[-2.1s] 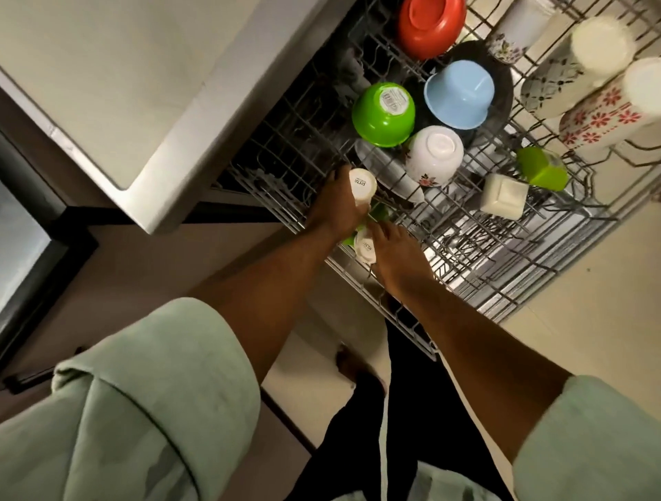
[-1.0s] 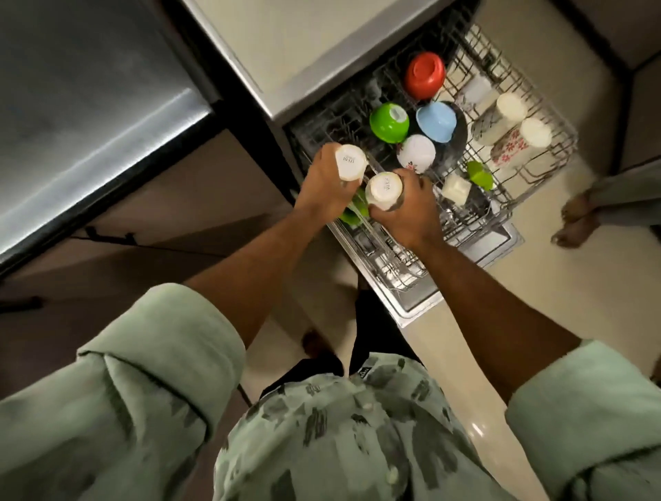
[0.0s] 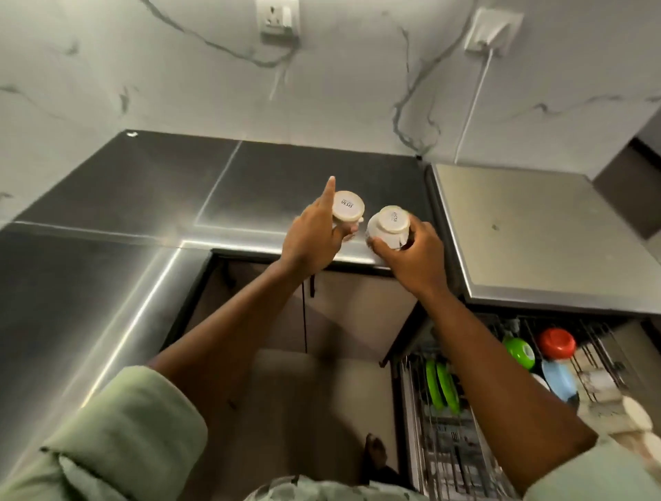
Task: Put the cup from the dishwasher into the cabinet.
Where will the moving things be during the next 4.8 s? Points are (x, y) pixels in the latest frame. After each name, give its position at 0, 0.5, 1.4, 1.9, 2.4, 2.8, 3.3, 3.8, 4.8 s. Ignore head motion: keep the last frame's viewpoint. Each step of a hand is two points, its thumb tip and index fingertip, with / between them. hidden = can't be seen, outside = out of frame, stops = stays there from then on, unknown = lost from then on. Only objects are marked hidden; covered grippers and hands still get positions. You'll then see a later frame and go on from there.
small white cup with orange paisley: (347, 211) (337, 50) outside outside outside outside outside hidden hidden
small white cup with black patterned band: (389, 227) (395, 62) outside outside stops
left hand: (354, 219)/(329, 172) (349, 43)/(320, 17) outside outside outside outside (366, 21)/outside (386, 209)/(371, 183) (563, 401)/(558, 367)
right hand: (369, 235)/(390, 207) (378, 71)/(396, 51) outside outside outside outside (390, 18)/outside (396, 202)/(423, 180) (570, 402)/(600, 410)

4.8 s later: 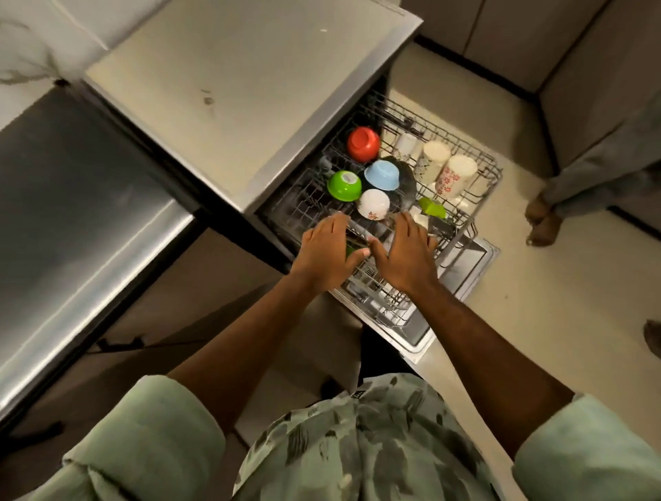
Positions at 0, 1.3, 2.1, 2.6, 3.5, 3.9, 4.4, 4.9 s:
tall cream mug with black lattice pattern: (431, 163) (432, 153) (411, 162) (296, 245) outside outside hidden hidden
tall cream mug with red flowers: (455, 177) (456, 168) (446, 175) (354, 239) outside outside hidden hidden
left hand: (364, 249)/(344, 217) (433, 169)/(421, 144) (419, 181)/(396, 151) (312, 265)/(275, 230) outside outside unknown
right hand: (372, 238)/(397, 215) (440, 172)/(471, 166) (426, 183)/(465, 171) (329, 257)/(370, 221) outside outside unknown

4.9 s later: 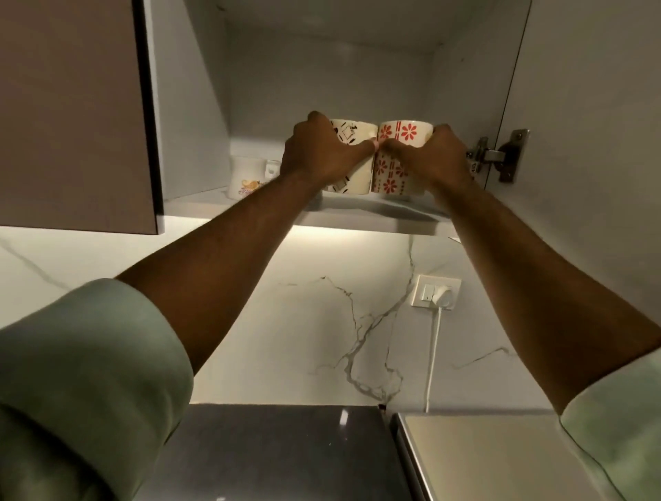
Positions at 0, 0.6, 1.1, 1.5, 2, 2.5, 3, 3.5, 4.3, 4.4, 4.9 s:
tall cream mug with black lattice pattern: (351, 157) (362, 178) (367, 178) (359, 170) stops
tall cream mug with red flowers: (402, 157) (399, 180) stops
left hand: (379, 140)/(331, 125) (389, 165)/(354, 158) (390, 175)/(348, 140) (396, 184)/(360, 142) (393, 283)/(350, 232) outside outside outside outside outside outside
right hand: (381, 137)/(417, 133) (382, 166)/(410, 162) (381, 174)/(407, 167) (388, 185)/(423, 170) (419, 268)/(439, 239) outside outside outside outside outside outside

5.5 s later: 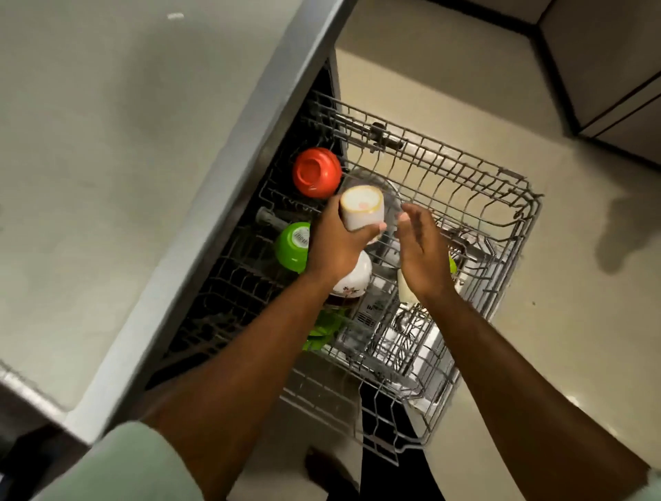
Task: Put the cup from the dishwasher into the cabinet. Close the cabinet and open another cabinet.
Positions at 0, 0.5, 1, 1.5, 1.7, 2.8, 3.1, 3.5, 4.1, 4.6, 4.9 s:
white cup with floral border and yellow ring: (362, 211) outside hidden hidden hidden hidden hidden hidden hidden hidden hidden
left hand: (382, 231)/(352, 200) outside unknown
right hand: (397, 220)/(397, 210) outside unknown

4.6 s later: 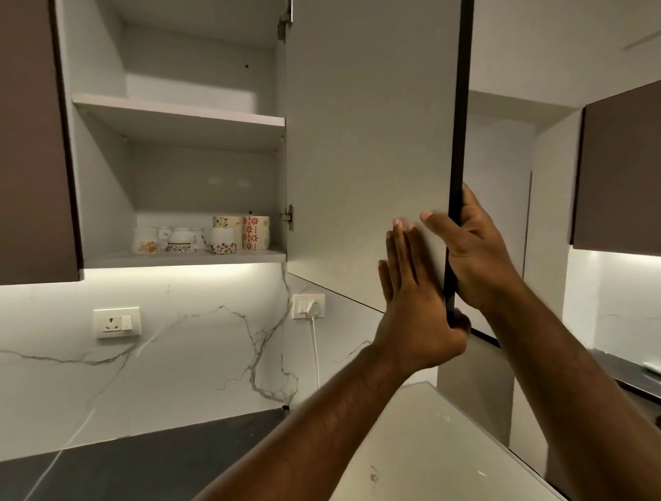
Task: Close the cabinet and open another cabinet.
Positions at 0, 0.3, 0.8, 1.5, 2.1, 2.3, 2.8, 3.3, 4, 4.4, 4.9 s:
brown cabinet door with paper drawing: (372, 150) (343, 155) (217, 162) (148, 191) (165, 191) (167, 193) (67, 233) stops
plain brown ribbed cabinet door: (33, 145) (33, 145) (33, 145) (33, 145) (33, 145) (33, 145) (33, 145) (33, 145) outside outside outside
left hand: (463, 318)/(406, 229) (390, 332)/(352, 243) (166, 318)/(133, 256) (64, 272)/(18, 230) (79, 260)/(56, 230) (86, 258)/(65, 231) (89, 259)/(67, 231) (14, 284)/outside outside outside outside
right hand: (420, 213)/(429, 180) (340, 218)/(366, 159) (134, 219)/(155, 164) (89, 256)/(99, 217) (108, 258)/(114, 227) (114, 258)/(119, 227) (115, 257)/(119, 226) (43, 282)/(41, 238) outside outside outside

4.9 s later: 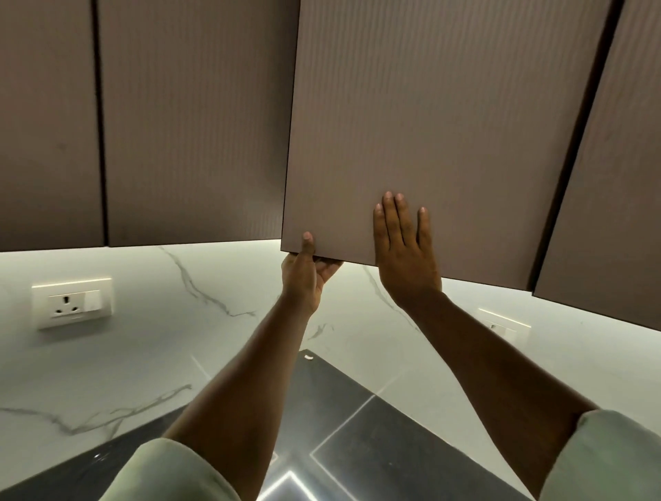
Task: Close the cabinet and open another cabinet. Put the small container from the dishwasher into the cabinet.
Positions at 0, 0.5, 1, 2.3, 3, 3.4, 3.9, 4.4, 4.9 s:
plain brown ribbed cabinet door: (434, 139) (439, 95) (547, 11) outside outside outside hidden hidden hidden
left hand: (311, 235)/(314, 233) (309, 277)/(306, 262) (411, 350)/(397, 348) outside outside outside unknown
right hand: (389, 239)/(390, 200) (408, 271)/(423, 217) (407, 332)/(478, 252) outside outside outside unknown

